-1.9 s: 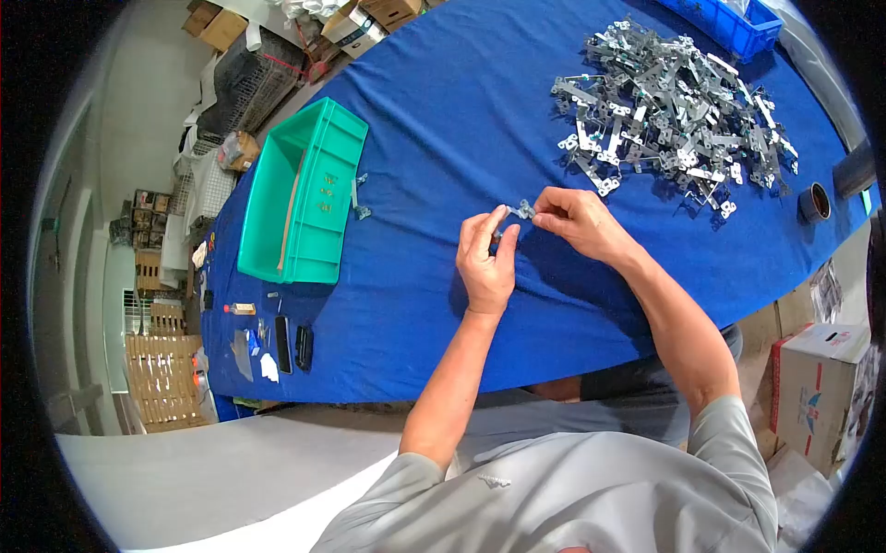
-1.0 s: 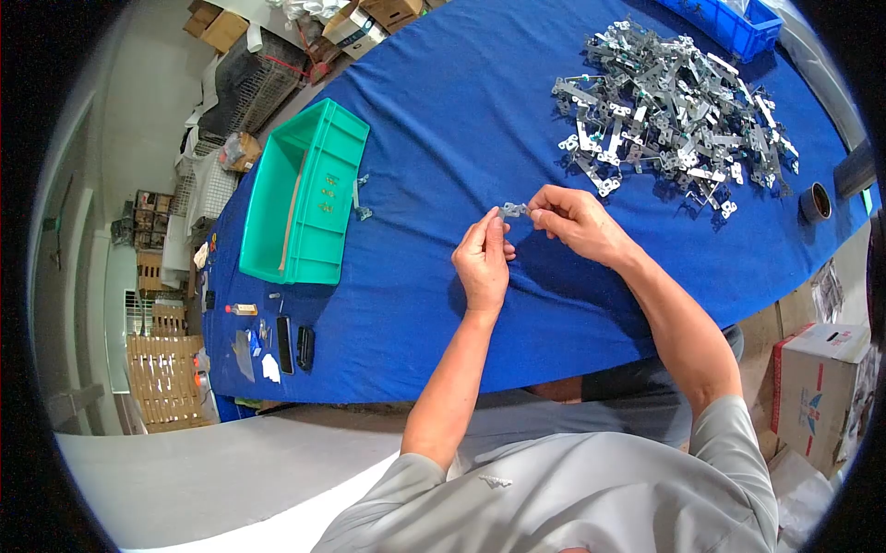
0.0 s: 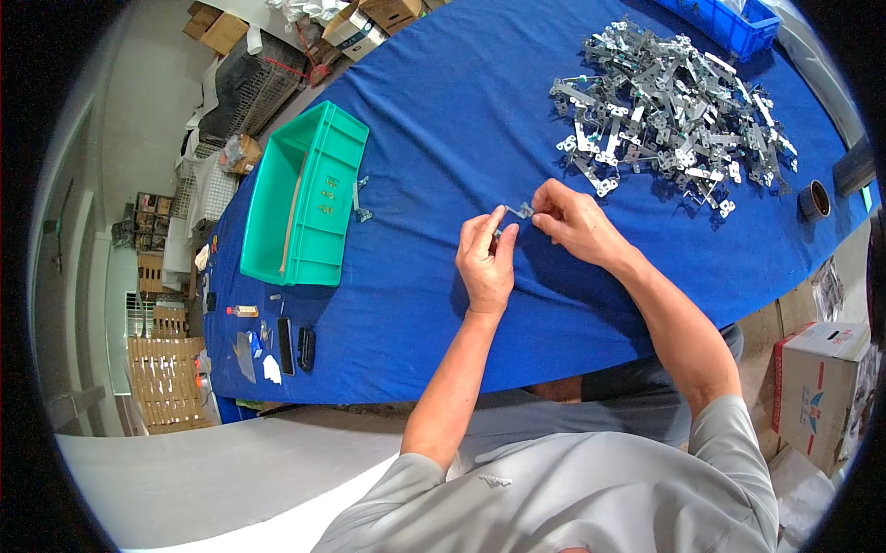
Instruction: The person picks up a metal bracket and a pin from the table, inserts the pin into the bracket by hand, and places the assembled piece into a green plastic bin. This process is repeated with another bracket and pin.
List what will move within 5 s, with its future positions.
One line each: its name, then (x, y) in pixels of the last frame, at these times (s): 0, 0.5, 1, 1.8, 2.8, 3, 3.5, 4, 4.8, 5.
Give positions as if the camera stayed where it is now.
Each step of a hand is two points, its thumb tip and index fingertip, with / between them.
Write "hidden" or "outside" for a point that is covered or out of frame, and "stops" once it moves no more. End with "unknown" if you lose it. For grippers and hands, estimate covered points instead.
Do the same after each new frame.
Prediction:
bent metal bracket: (507, 213) (521, 216) (368, 190) (362, 202) stops
thin metal pin: (530, 207) (538, 187) (531, 199) (522, 222) (527, 225) (523, 222) (524, 221) (510, 200) stops
bent metal bracket: hidden hidden hidden hidden (611, 94) (557, 86) (463, 199) (466, 211) (489, 202) (492, 201)
left hand: (514, 227)/(503, 208) (522, 230)/(513, 212) (380, 200)/(361, 188) (515, 150)/(512, 133) (604, 105)/(607, 86) (552, 104)/(541, 79) (471, 205)/(453, 172) (469, 194)/(465, 182) (489, 203)/(488, 189) (492, 204)/(491, 191)
right hand: (535, 218)/(537, 208) (540, 196)/(540, 201) (533, 209)/(535, 214) (532, 232)/(531, 226) (536, 231)/(535, 228) (534, 231)/(535, 227) (535, 230)/(535, 226) (515, 210)/(519, 215) (519, 201)/(523, 202) (518, 200)/(522, 200)

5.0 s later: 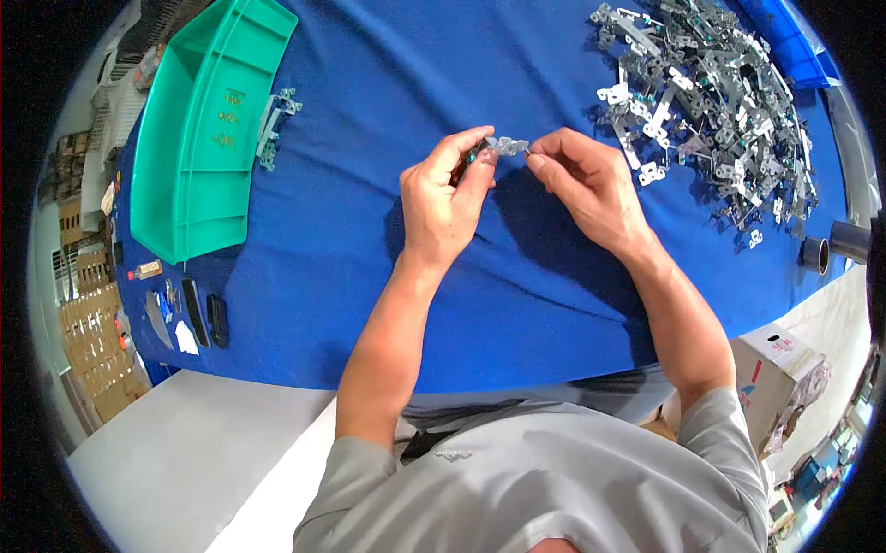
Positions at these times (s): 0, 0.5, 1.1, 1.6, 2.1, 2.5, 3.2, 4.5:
thin metal pin: (526, 151) (528, 149) (530, 149) (549, 139) (517, 159) (511, 167) (523, 144) (528, 150)
bent metal bracket: (486, 148) (488, 145) (504, 149) (517, 154) (440, 130) (463, 131) (470, 133) (496, 142)
left hand: (485, 152)/(485, 130) (488, 151)/(487, 121) (503, 163)/(496, 137) (513, 174)/(509, 145) (448, 130)/(445, 121) (463, 136)/(457, 120) (472, 138)/(467, 127) (494, 155)/(491, 133)
right hand: (533, 159)/(534, 156) (533, 160)/(534, 160) (541, 153)/(533, 146) (551, 136)/(542, 145) (543, 154)/(544, 144) (529, 170)/(537, 161) (531, 159)/(528, 160) (536, 161)/(537, 162)

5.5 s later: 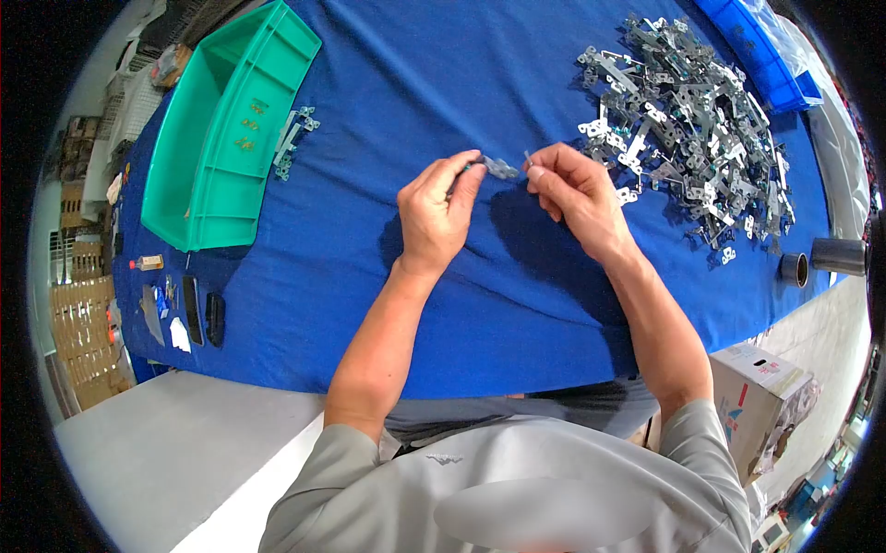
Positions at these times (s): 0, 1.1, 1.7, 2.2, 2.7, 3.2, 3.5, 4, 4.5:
thin metal pin: (527, 160) (524, 178) (524, 164) (520, 175) stops
bent metal bracket: (483, 163) (501, 170) (479, 158) (491, 164) (510, 178) (479, 159) (485, 160) (509, 177) (481, 158)
left hand: (477, 168)/(477, 154) (492, 183)/(493, 164) (478, 168)/(475, 157) (488, 173)/(484, 158) (501, 191)/(504, 170) (474, 162)/(476, 157) (482, 169)/(479, 155) (500, 191)/(502, 169) (475, 161)/(478, 156)

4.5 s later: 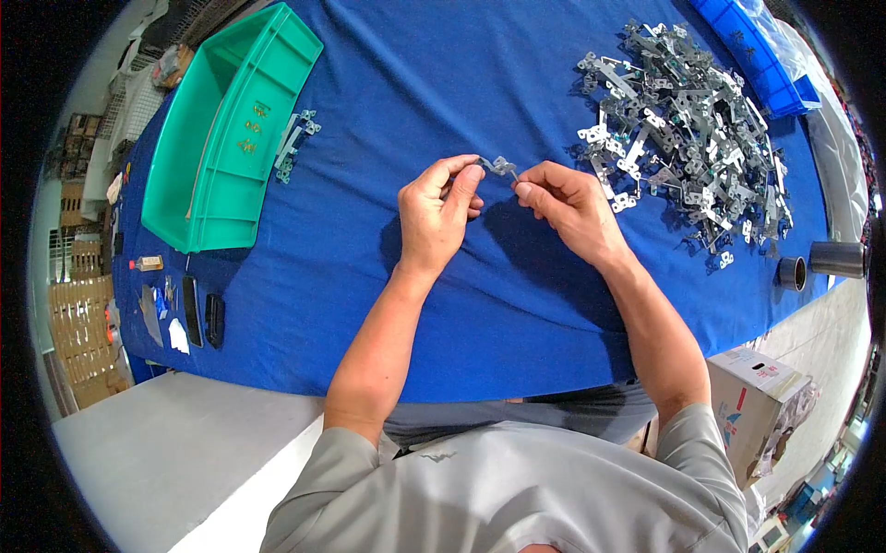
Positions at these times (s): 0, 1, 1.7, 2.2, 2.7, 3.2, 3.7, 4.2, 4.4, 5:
thin metal pin: (515, 178) (528, 175) (522, 179) (526, 174) (536, 156) (518, 179) stops
bent metal bracket: (482, 163) (515, 188) (497, 169) (513, 182) (484, 164) (492, 167) (500, 179) (483, 165) (487, 166) (500, 177)
left hand: (476, 166)/(478, 161) (504, 196)/(508, 177) (490, 183)/(489, 164) (503, 197)/(507, 176) (482, 172)/(481, 162) (490, 181)/(485, 162) (501, 193)/(498, 170) (481, 174)/(476, 161) (488, 177)/(482, 160) (498, 189)/(495, 166)
right hand: (521, 187)/(518, 190) (533, 172)/(528, 179) (524, 187)/(523, 186) (526, 180)/(520, 181) (534, 169)/(524, 168) (519, 189)/(520, 189) (522, 188)/(523, 180) (519, 187)/(517, 186) (520, 187)/(519, 185) (520, 183)/(522, 180)

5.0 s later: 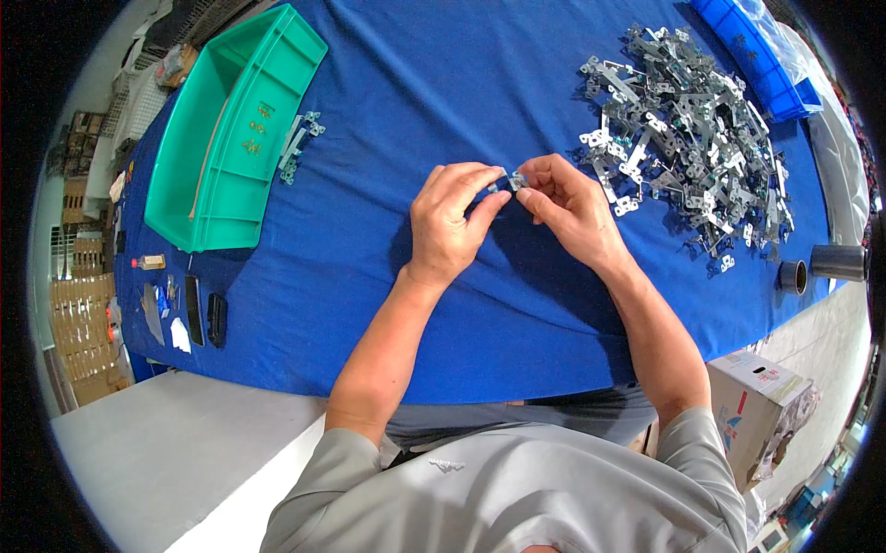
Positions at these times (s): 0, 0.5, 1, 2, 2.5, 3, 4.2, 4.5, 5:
thin metal pin: (518, 185) (525, 169) (520, 177) (524, 178) (524, 179) (522, 179) (545, 164) (520, 178) (521, 180)
bent metal bracket: (503, 180) (486, 166) (488, 167) (503, 178) (487, 167) (488, 167) (497, 172) (487, 166) (490, 168)
left hand: (501, 192)/(498, 169) (485, 177)/(480, 164) (486, 176)/(482, 163) (508, 198)/(502, 175) (486, 178)/(480, 164) (491, 180)/(485, 164) (495, 184)/(489, 168) (484, 176)/(477, 164) (492, 183)/(484, 166)
right hand: (522, 186)/(524, 183) (528, 179)/(521, 181) (524, 188)/(522, 187) (528, 184)/(532, 174) (526, 189)/(522, 189) (526, 191)/(528, 186) (546, 170)/(544, 169) (524, 193)/(522, 187) (526, 192)/(529, 186)

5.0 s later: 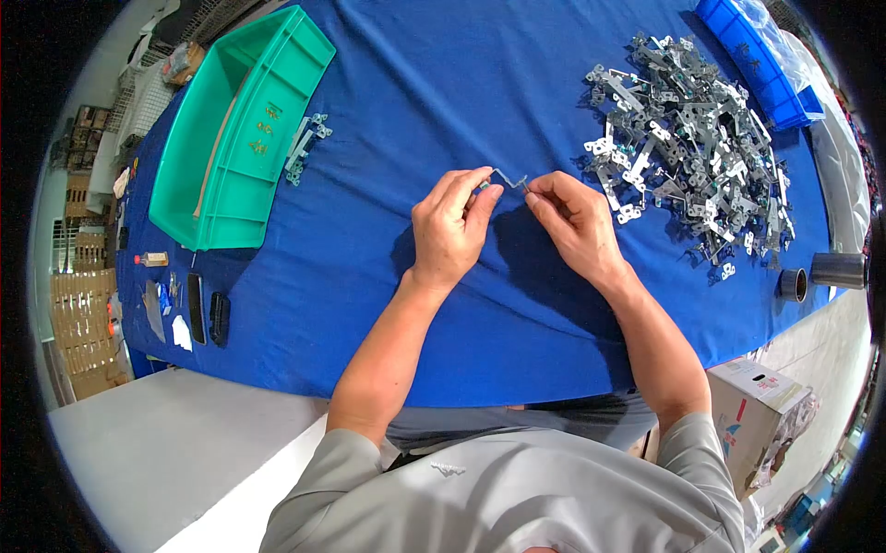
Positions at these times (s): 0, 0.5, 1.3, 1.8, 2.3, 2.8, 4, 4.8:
thin metal pin: (526, 187) (527, 190) (524, 189) (529, 188) (545, 169) (523, 190) (524, 188) (551, 171)
bent metal bracket: (496, 174) (506, 180) (495, 173) (504, 178) (508, 182) (498, 176) (496, 176) (514, 195)
left hand: (498, 189)/(490, 172) (504, 198)/(500, 176) (494, 187)/(489, 170) (505, 195)/(496, 176) (506, 196)/(501, 177) (496, 190)/(491, 172) (497, 191)/(491, 173) (512, 206)/(514, 182)
right hand: (531, 198)/(534, 192) (533, 197)/(533, 186) (527, 199)/(527, 192) (531, 198)/(536, 191) (544, 182)/(545, 178) (529, 197)/(531, 195) (528, 197)/(532, 194) (543, 184)/(547, 180)

